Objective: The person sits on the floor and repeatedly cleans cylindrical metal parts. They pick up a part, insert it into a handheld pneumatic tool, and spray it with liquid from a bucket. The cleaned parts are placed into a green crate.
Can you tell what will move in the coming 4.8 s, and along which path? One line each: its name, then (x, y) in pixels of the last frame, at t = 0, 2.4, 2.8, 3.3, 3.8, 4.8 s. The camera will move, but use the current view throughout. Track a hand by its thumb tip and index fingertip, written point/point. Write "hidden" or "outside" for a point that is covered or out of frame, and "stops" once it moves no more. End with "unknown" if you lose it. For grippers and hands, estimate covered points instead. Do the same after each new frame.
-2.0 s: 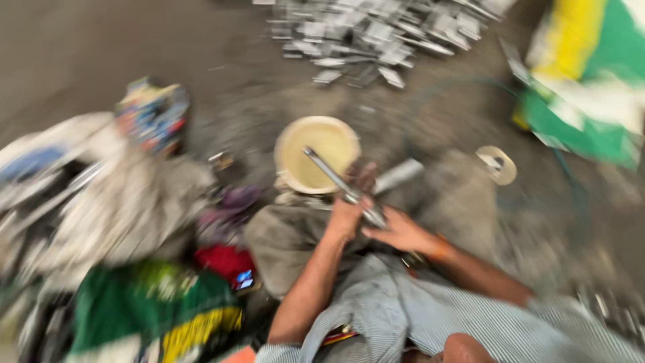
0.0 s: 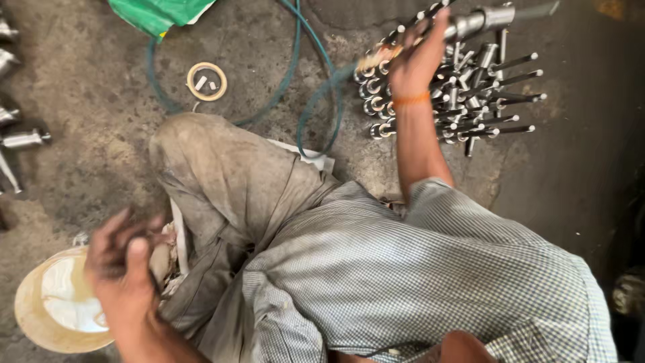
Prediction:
steel cylindrical part with stem: hidden hidden hidden outside (176, 292) (193, 289)
pneumatic tool with orange valve and hose: (443, 33) (191, 107) (178, 100) (200, 236) (218, 235) (230, 236)
left hand: (143, 231)/(130, 210) outside outside outside (129, 348)/(136, 342) (154, 336)/(154, 339)
right hand: (445, 10)/(428, 29) (150, 93)/(173, 108) (143, 80)/(160, 102) (206, 253)/(181, 240) (226, 246)/(205, 234) (240, 255)/(231, 242)

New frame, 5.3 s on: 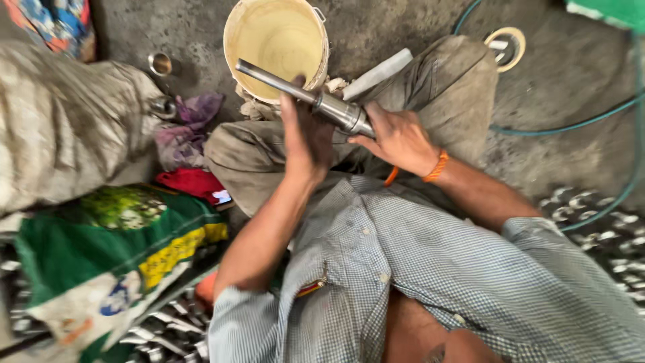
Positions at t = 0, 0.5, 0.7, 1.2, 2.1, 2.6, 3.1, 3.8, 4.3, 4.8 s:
steel cylindrical part with stem: (310, 98) (397, 15) outside outside (318, 65) (310, 67) (310, 67) (300, 85) (296, 89) (323, 71)
pneumatic tool with orange valve and hose: (371, 129) (416, 103) (427, 76) (439, 73) (362, 113) (354, 107) (354, 104) (349, 135) (349, 138) (375, 111)
left hand: (279, 96)/(304, 74) (390, 134)/(360, 85) (417, 188)/(421, 161) (416, 125)/(405, 115) (343, 82)/(374, 85) (340, 80)/(372, 87) (331, 80)/(371, 84) (332, 109)/(346, 111) (335, 112)/(345, 121) (358, 83)/(370, 96)
right hand: (352, 145)/(369, 112) (402, 102)/(401, 102) (434, 58)/(418, 74) (437, 63)/(425, 80) (380, 149)/(367, 114) (368, 151)/(352, 105) (367, 144)/(359, 99) (496, 73)/(517, 48) (491, 54)/(500, 48) (515, 10)/(521, 2)

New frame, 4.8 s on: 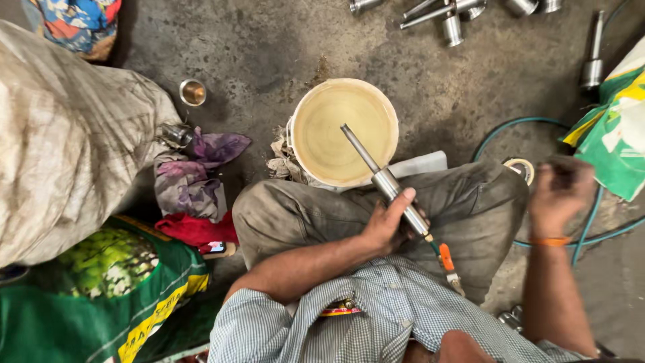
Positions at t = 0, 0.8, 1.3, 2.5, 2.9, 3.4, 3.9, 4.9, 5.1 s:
steel cylindrical part with stem: (373, 165) (377, 169) (381, 166) (389, 160) (389, 162) (387, 161) (356, 165) (373, 171) (422, 217)
pneumatic tool with orange valve and hose: (417, 222) (419, 227) (417, 221) (409, 210) (410, 210) (405, 213) (390, 220) (414, 238) (437, 300)
small white chalk piece: hidden (521, 151) (395, 134) (380, 123) (363, 123) (443, 100) (531, 198) hidden hidden
left hand: (409, 192)/(413, 202) (414, 197)/(417, 210) (421, 199)/(412, 204) (420, 192)/(411, 180) (420, 191)/(409, 180) (418, 191)/(404, 184) (396, 200)/(385, 187) (404, 205)/(413, 200) (447, 319)/(469, 274)
right hand: (547, 168)/(554, 164) (519, 155)/(521, 151) (401, 141)/(401, 132) (377, 133)/(381, 122) (365, 131)/(369, 123) (441, 115)/(451, 105) (526, 191)/(532, 184) (429, 246)/(424, 224) (433, 301)/(409, 302)

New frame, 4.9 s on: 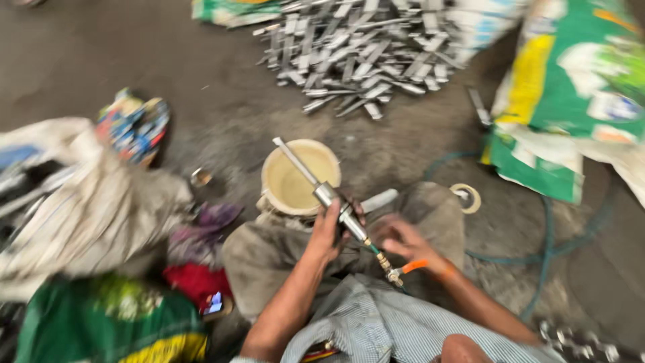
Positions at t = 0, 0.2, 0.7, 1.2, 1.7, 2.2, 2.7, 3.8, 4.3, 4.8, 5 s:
steel cylindrical part with stem: (310, 178) (344, 196) (321, 198) (332, 192) (354, 183) (371, 181) outside hidden hidden hidden hidden
pneumatic tool with orange valve and hose: (356, 227) (376, 264) (358, 235) (363, 237) (379, 232) (391, 234) (585, 290) hidden hidden hidden (445, 213)
left hand: (336, 197)/(349, 199) (364, 250)/(383, 225) (351, 200)/(348, 204) (360, 212)/(359, 181) (366, 210)/(356, 182) (372, 200)/(364, 178) (347, 221)/(351, 212) outside outside outside outside
right hand: (385, 249)/(380, 235) (383, 277)/(371, 292) (350, 245)/(360, 235) (350, 248)/(365, 228) (364, 236)/(383, 215) (376, 236)/(392, 216) (593, 278)/(605, 284) unknown

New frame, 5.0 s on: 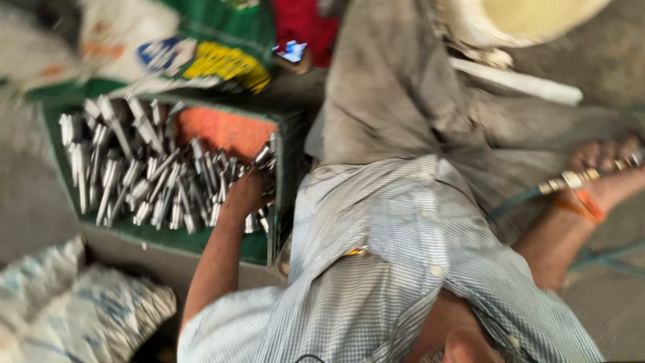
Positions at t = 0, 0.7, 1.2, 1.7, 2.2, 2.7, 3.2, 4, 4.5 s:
steel cylindrical part with stem: hidden (289, 83) (499, 30) (559, 32) (526, 59) (550, 64) outside (557, 40) (535, 25)
pneumatic tool with orange valve and hose: (617, 164) (583, 147) (497, 119) (522, 128) (502, 146) (523, 157) (644, 126) (529, 133) (530, 111)
left hand: (274, 196)/(274, 182) (290, 65)/(285, 52) (544, 73)/(538, 75) (527, 31)/outside (532, 17)/outside (565, 13)/outside (541, 190)/(560, 173) (562, 98)/(560, 128) (557, 75)/(560, 94)
right hand: outside/(630, 159) (563, 141)/(554, 154) (479, 127)/(502, 110) (499, 128)/(518, 110) (476, 147)/(484, 128) (496, 158)/(507, 148) (637, 105)/(608, 124) (549, 140)/(531, 130) (499, 144)/(540, 109)

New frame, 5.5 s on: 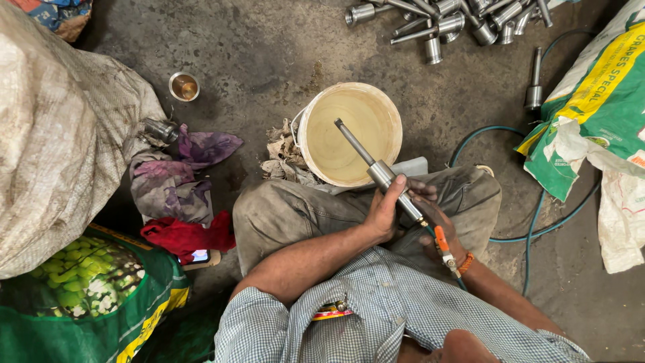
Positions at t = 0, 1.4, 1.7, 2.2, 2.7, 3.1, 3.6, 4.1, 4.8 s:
steel cylindrical part with stem: (369, 159) (360, 137) (352, 134) (345, 131) (344, 130) (345, 130) (359, 144) (366, 140) (392, 174)
pneumatic tool with orange valve and hose: (411, 208) (419, 163) (405, 155) (393, 150) (388, 148) (389, 149) (411, 180) (396, 199) (397, 223)
left hand: (401, 178)/(420, 187) (401, 170)/(409, 161) (394, 165)/(401, 153) (387, 158)/(392, 149) (385, 158)/(391, 150) (384, 158)/(391, 152) (368, 151)/(403, 155) (370, 146)/(388, 162) (437, 210)/(426, 200)
right hand: (420, 238)/(415, 199) (472, 168)/(414, 164) (460, 160)/(412, 151) (437, 151)/(401, 143) (433, 150)/(399, 142) (431, 152)/(399, 143) (457, 206)/(425, 172) (427, 237)/(446, 228) (385, 236)/(384, 225)

